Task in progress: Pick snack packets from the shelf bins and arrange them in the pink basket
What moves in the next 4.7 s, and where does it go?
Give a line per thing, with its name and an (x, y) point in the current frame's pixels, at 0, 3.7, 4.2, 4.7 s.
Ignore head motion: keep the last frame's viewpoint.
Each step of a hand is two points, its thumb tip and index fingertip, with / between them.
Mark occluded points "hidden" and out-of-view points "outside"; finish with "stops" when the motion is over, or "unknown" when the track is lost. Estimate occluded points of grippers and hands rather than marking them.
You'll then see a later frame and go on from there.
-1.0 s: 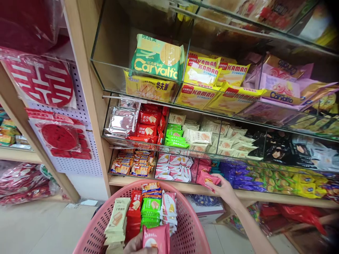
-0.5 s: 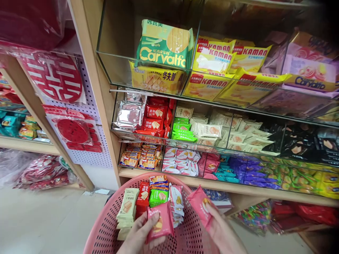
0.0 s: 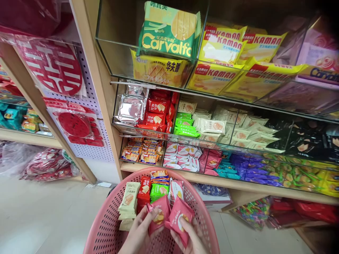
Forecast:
pink snack packet: hidden (213, 159) (220, 156) (242, 197)
right hand: (180, 218)/(184, 211) (220, 150)/(217, 151) (225, 150)/(221, 151) (246, 191)/(241, 189)

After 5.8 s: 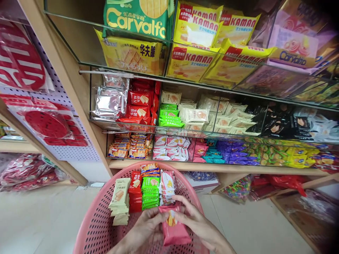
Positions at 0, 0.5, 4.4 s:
pink snack packet: (173, 225) (169, 231) (174, 212)
left hand: (170, 211)/(174, 210) (169, 226)/(170, 221) unknown
right hand: (176, 214)/(172, 199) (171, 236)/(167, 208) (209, 161)/(213, 152)

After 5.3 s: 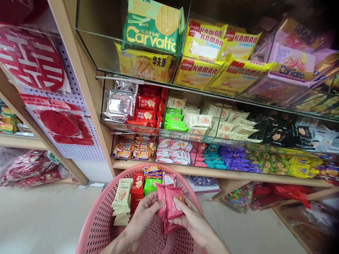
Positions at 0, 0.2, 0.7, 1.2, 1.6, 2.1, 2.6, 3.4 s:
pink snack packet: (162, 199) (161, 198) (155, 199) (148, 207) (149, 208) (151, 205) (153, 213) hidden
pink snack packet: (174, 202) (175, 203) (181, 206) (175, 212) (175, 211) (174, 211) (163, 229) (178, 219)
left hand: (166, 198)/(167, 191) (163, 196)/(165, 190) (155, 193)/(157, 190) (149, 186)/(154, 192) (147, 183)/(156, 192) (147, 182)/(153, 190) (153, 200)/(158, 205) (178, 219)/(172, 212)
right hand: (174, 199)/(170, 194) (175, 200)/(171, 196) (181, 203)/(177, 198) (177, 201)/(171, 195) (178, 199)/(174, 194) (179, 203)/(176, 196) (168, 223)/(171, 216) (179, 228)/(187, 213)

